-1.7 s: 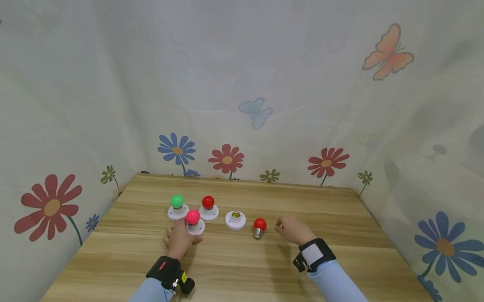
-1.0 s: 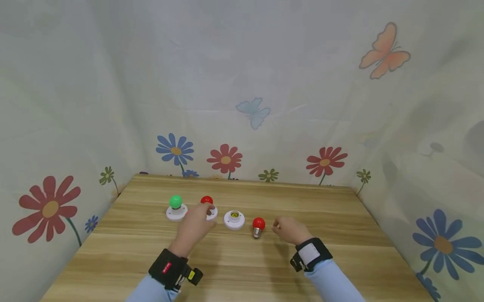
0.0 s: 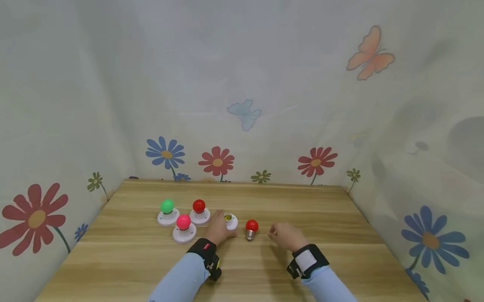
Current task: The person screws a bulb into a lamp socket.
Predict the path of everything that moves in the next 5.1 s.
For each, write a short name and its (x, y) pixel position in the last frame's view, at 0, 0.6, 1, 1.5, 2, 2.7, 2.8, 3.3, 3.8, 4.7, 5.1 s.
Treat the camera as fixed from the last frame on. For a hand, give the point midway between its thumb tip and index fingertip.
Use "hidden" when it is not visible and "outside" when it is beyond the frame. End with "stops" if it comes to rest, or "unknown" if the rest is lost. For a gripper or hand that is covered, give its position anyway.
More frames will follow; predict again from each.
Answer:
white lamp socket: (229, 221) (227, 198) (230, 187) (232, 200) (231, 204) (229, 204) (229, 203) (232, 205) (232, 207) (233, 211) (234, 212)
red bulb: (252, 228) (252, 228) (252, 228) (252, 228) (252, 228) (250, 226) (250, 226) (251, 225) (255, 208) (233, 197) (233, 197)
left hand: (234, 218) (232, 197) (236, 186) (238, 198) (236, 202) (235, 201) (236, 201) (238, 203) (238, 204) (240, 206) (241, 207)
right hand: (272, 232) (272, 231) (269, 231) (266, 226) (250, 219) (250, 222) (250, 222) (249, 222) (256, 202) (234, 194) (236, 192)

